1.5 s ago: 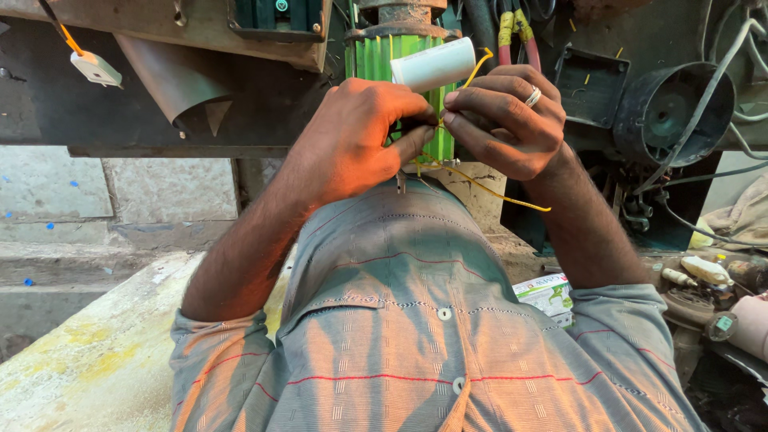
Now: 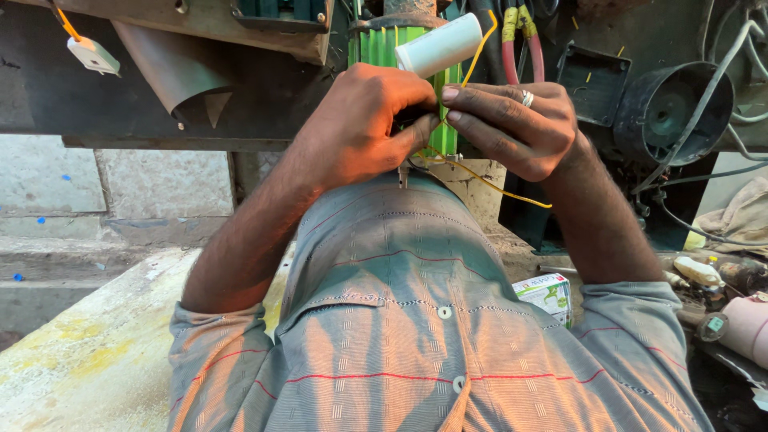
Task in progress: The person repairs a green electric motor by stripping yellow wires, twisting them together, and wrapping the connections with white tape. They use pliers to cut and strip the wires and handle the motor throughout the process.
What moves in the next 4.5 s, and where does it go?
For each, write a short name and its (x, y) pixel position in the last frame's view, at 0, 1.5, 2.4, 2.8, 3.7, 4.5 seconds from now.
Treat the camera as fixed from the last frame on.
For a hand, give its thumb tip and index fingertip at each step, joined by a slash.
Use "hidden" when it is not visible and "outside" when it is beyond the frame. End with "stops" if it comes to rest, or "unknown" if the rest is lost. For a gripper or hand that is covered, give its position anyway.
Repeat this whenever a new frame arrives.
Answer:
white cylindrical capacitor: (439, 47) (435, 39) (433, 29) (435, 35) stops
short curved yellow motor wire: (478, 54) (479, 142) (451, 127) stops
left hand: (436, 125)/(434, 108) (434, 141)/(432, 123) (435, 136)/(432, 121) (436, 137)/(435, 122) stops
right hand: (456, 120)/(451, 109) (451, 121)/(453, 128) (458, 124)/(451, 131) (450, 130)/(451, 117) (457, 138)/(458, 115) (447, 139)/(459, 127)

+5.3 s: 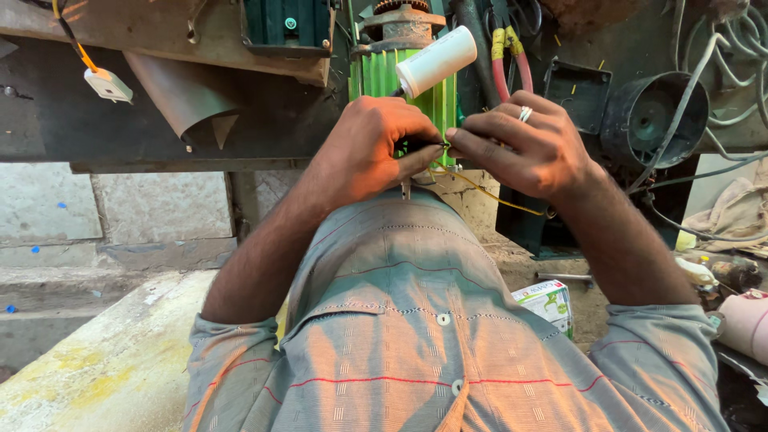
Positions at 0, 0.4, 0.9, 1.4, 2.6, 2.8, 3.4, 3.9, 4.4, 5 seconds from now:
white cylindrical capacitor: (436, 62) (394, 62) (433, 50) (380, 62) (400, 64) (409, 64) (449, 95) stops
short curved yellow motor wire: (448, 145) (445, 143) (442, 140) (439, 136) (435, 105) (436, 112) (435, 156) (443, 161) stops
long yellow motor wire: (487, 193) (487, 193) (487, 193) (487, 193) (452, 184) (453, 184) (434, 176) (438, 172) (472, 202) (472, 202)
left hand: (437, 156)/(436, 141) (437, 150)/(439, 132) (463, 148)/(464, 131) (438, 155)/(438, 133) (347, 161)/(358, 165) (354, 157)/(358, 163) (434, 193)/(439, 173) (411, 174)/(431, 161) (410, 164)/(423, 154) (483, 225)/(487, 201)
right hand: (455, 155)/(455, 134) (452, 141)/(449, 135) (488, 138)/(491, 122) (583, 103)/(555, 101) (505, 197)/(517, 203) (508, 195)/(516, 199) (452, 200)/(469, 179) (446, 175)/(451, 168) (598, 150)/(565, 144) (494, 200)/(489, 181)

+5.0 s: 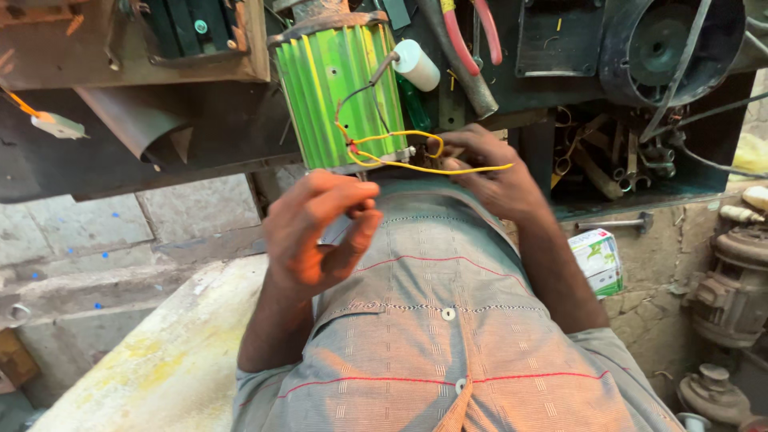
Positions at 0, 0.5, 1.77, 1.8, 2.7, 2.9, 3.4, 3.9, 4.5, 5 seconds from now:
yellow twin power cable with stripped ends: hidden hidden hidden hidden hidden hidden (461, 257) (465, 293) (455, 280) (496, 255)
left hand: (376, 208)/(364, 183) (368, 207)/(356, 194) (415, 204)/(420, 183) (423, 207)/(431, 187) (651, 186)/(657, 168) (668, 186)/(662, 172) (524, 206)/(516, 203) (467, 291)/(455, 291) (455, 269)/(452, 267) (533, 212)/(529, 214)
right hand: (445, 165)/(439, 144) (440, 172)/(431, 173) (522, 153)/(525, 142) (526, 158)/(528, 147) (734, 171)/(728, 153) (731, 181)/(726, 167) (660, 152)/(652, 139) (585, 180)/(573, 168) (568, 187)/(556, 179) (551, 231)/(507, 211)

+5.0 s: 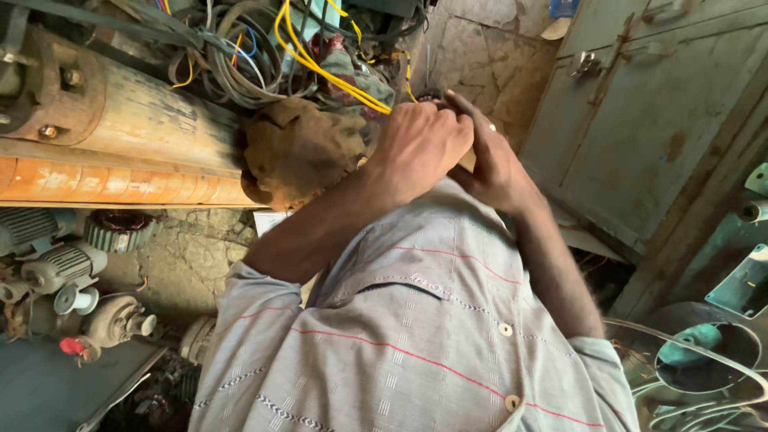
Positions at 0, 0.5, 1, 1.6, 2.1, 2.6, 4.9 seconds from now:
yellow twin power cable with stripped ends: (382, 108) (448, 146) (478, 182) (587, 111) outside outside outside
left hand: (452, 136)/(446, 134) (444, 141)/(435, 133) (455, 151)/(446, 98) outside outside outside unknown
right hand: (437, 166)/(454, 97) (463, 152)/(457, 138) (527, 179)/(514, 161) (610, 194)/(614, 173) outside outside outside

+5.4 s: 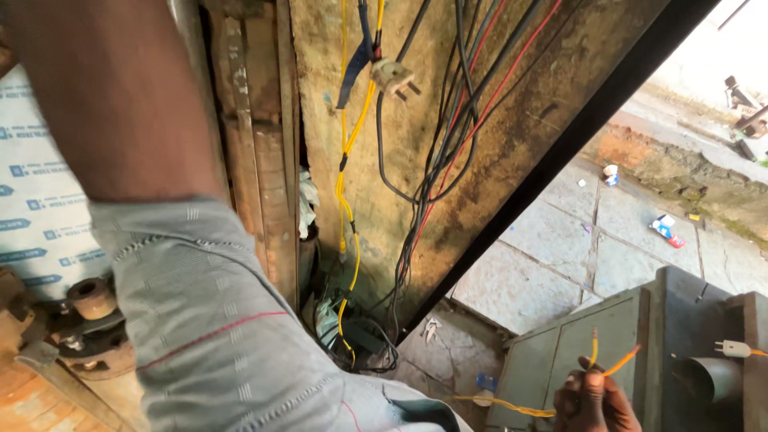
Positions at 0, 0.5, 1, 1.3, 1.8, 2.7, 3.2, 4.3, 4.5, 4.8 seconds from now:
yellow twin power cable with stripped ends: (593, 377) (573, 371) (574, 373) (578, 381) (571, 429) outside outside outside outside outside
left hand: (140, 7)/outside outside (127, 31)/(118, 15) (131, 64)/(120, 46) (118, 192)/(100, 172) outside (573, 365)/(575, 367) outside outside outside
right hand: (594, 376)/(583, 365) (571, 372)/(560, 365) (574, 377)/(564, 369) (580, 375)/(568, 370) (570, 425)/(558, 426) outside outside outside outside outside

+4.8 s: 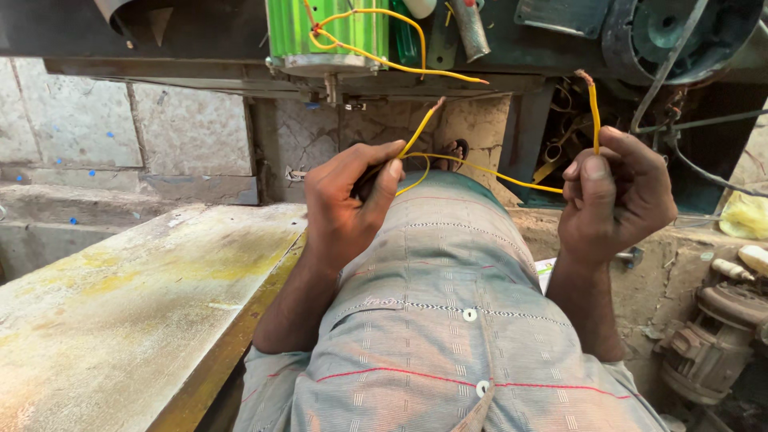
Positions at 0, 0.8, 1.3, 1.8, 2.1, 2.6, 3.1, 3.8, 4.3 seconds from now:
yellow twin power cable with stripped ends: (444, 157) (446, 154) (442, 152) (464, 148) (453, 153) (442, 157) (443, 155) (443, 157) (435, 153)
left hand: (395, 164)/(396, 146) (406, 162)/(417, 143) (389, 161)/(398, 140) (424, 153)/(436, 131) (422, 158)/(433, 136) (417, 151)/(428, 132) stops
right hand: (599, 159)/(604, 144) (582, 157)/(588, 143) (579, 151)/(595, 124) (577, 149)/(593, 124) (536, 133)/(543, 107) (513, 132)/(518, 103) (510, 129)/(513, 101) (485, 127)/(481, 99) (456, 121)/(443, 96)

